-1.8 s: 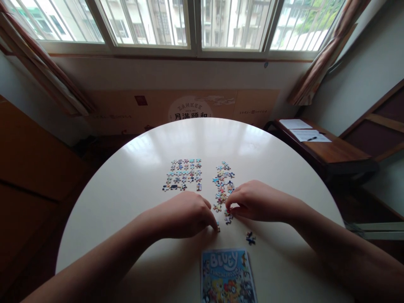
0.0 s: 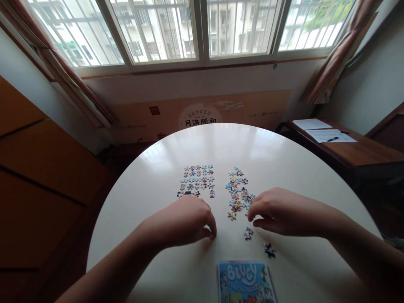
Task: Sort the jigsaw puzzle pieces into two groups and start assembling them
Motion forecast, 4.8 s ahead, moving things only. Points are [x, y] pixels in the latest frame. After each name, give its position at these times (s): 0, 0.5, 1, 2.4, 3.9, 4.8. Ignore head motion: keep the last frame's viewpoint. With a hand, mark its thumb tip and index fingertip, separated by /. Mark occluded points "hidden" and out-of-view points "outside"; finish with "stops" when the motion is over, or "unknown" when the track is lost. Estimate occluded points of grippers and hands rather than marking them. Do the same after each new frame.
light blue and green puzzle piece: [211, 235] [205, 209] hidden [204, 195] stops
white and purple puzzle piece: [248, 233] [248, 233] [248, 233] [248, 233] [182, 218] hidden
left hand: [207, 232]/[215, 240] [199, 206]/[203, 205] [202, 207]/[196, 211] [198, 191]/[203, 192] [182, 215]/[173, 216] [173, 162]/[172, 161]
right hand: [259, 223]/[253, 228] [259, 221]/[251, 227] [259, 222]/[251, 228] [260, 223]/[253, 230] [257, 218]/[248, 224] [255, 183]/[246, 184]

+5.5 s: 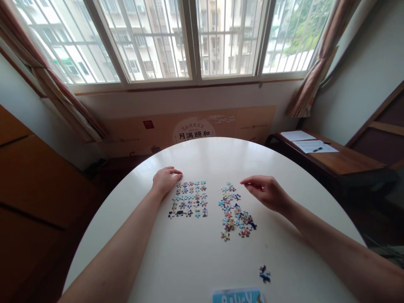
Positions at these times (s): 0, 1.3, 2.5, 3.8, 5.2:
pale blue puzzle piece: [229, 184] [231, 175] [231, 178] [232, 173] [232, 173]
blue and white puzzle piece: [225, 190] [225, 190] [225, 190] [234, 184] [236, 172]
left hand: [180, 175]/[180, 175] [180, 176]/[181, 176] [170, 172]/[173, 167] stops
right hand: [247, 186]/[241, 186] [236, 174]/[232, 178] [237, 178]/[229, 177] [239, 181]/[232, 185] [240, 172]/[236, 173]

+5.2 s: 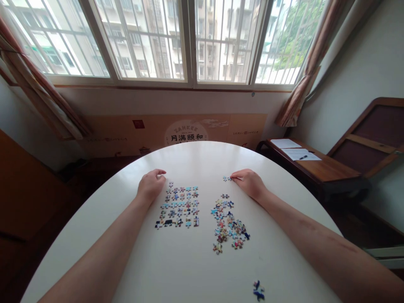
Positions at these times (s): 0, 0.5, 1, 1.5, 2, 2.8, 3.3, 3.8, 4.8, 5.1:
multicolored puzzle piece: [225, 196] [225, 196] [224, 197] [238, 182] [236, 178] stops
navy and pale blue puzzle piece: [230, 205] [230, 205] [230, 205] [230, 205] [230, 205] [230, 205] [231, 206] [243, 195] [240, 178] [240, 178]
right hand: [234, 178]/[230, 180] [234, 178]/[230, 179] [231, 196]/[225, 201] [240, 184]/[235, 185] [238, 179]/[235, 179] [237, 178]/[234, 179] [234, 208]/[230, 211] [246, 195]/[243, 197] [243, 178]/[241, 180] [243, 178]/[241, 180]

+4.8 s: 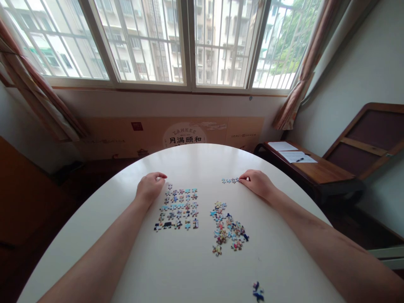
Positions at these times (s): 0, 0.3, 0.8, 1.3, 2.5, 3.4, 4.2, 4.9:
yellow and blue puzzle piece: [218, 205] [218, 205] [218, 204] [244, 188] [244, 180] [244, 180] hidden hidden
sky blue puzzle piece: [223, 205] [223, 205] [223, 205] [223, 205] [223, 205] [223, 205] [230, 197] [226, 189]
right hand: [241, 180]/[239, 182] [241, 180]/[240, 182] [229, 198]/[219, 206] [249, 189]/[243, 192] [248, 181]/[243, 182] [247, 178]/[243, 178] [233, 197]/[230, 200] [230, 189]/[226, 192]

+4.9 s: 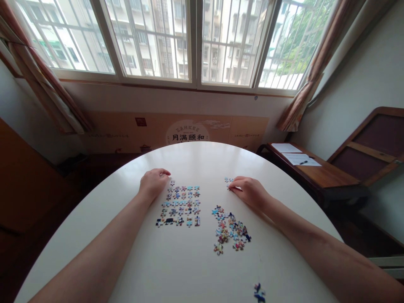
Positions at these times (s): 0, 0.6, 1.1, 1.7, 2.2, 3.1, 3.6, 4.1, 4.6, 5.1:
blue and orange puzzle piece: [218, 209] [218, 209] [227, 204] [234, 188] stops
turquoise and navy puzzle piece: [214, 212] [214, 212] [214, 212] [214, 212] [214, 212] [232, 203] [243, 194] [239, 186] stops
right hand: [232, 188]/[228, 191] [231, 188]/[226, 189] [231, 204]/[227, 210] [237, 188]/[233, 191] [236, 187]/[232, 189] [236, 206]/[232, 208] [246, 195]/[241, 197] [244, 185]/[240, 188] stops

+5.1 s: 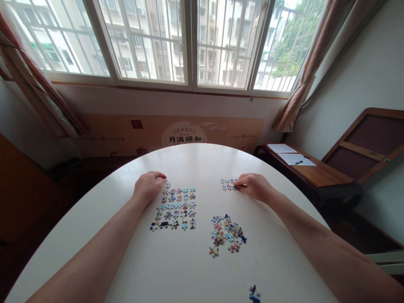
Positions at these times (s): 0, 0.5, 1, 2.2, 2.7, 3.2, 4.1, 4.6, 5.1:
blue patterned puzzle piece: [215, 220] [215, 220] [219, 205] [242, 188] stops
dark blue and white puzzle piece: hidden hidden hidden [227, 217] [227, 217] [227, 217] [227, 217] [227, 215] [237, 202]
right hand: [238, 186]/[234, 189] [231, 200]/[225, 203] [232, 205]/[222, 211] [246, 188]/[242, 189] [245, 188]/[240, 188] [245, 188]/[240, 188] [233, 193]/[226, 195] [233, 213]/[223, 218] [246, 203]/[238, 202]

